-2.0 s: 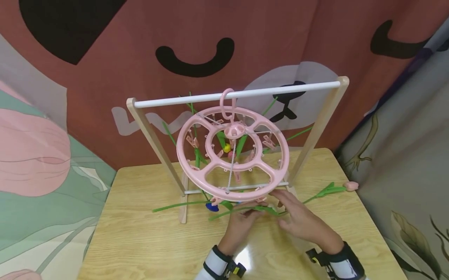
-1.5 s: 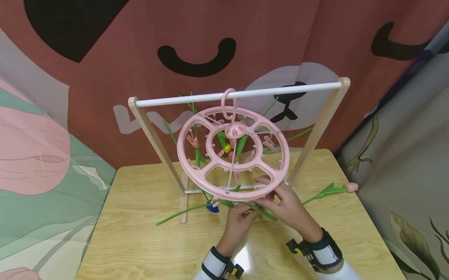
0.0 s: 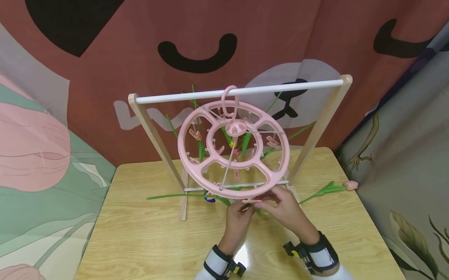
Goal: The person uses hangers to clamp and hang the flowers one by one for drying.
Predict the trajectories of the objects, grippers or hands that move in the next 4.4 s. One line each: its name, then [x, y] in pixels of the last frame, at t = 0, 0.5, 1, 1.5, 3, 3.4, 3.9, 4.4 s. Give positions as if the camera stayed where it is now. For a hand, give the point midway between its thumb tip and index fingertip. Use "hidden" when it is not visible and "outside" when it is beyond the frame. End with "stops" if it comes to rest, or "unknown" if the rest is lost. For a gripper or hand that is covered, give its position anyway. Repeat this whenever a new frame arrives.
white artificial tulip: [221, 198] [219, 200] [211, 199] [218, 194] [207, 198] [210, 200] [213, 202] [213, 202]
left hand: [260, 201] [257, 203] [247, 204] [232, 199] [217, 196] [219, 201] [242, 230] [264, 232]
right hand: [258, 197] [287, 178] [273, 181] [257, 197] [263, 220] [287, 216] [305, 206] [293, 209]

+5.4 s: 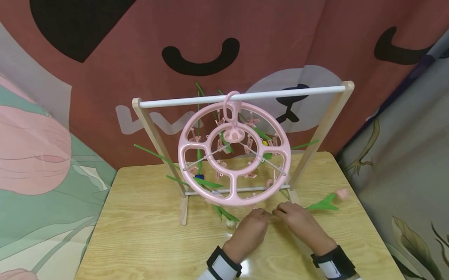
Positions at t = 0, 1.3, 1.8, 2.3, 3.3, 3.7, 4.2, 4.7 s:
pink artificial tulip: [311, 208] [279, 217] [275, 217] [268, 217] [236, 214] [233, 213] [229, 211] [229, 210]
left hand: [270, 220] [237, 220] [237, 221] [246, 221] [255, 217] [253, 217] [250, 215] [250, 213]
right hand: [280, 215] [291, 220] [296, 219] [286, 219] [260, 207] [251, 204] stops

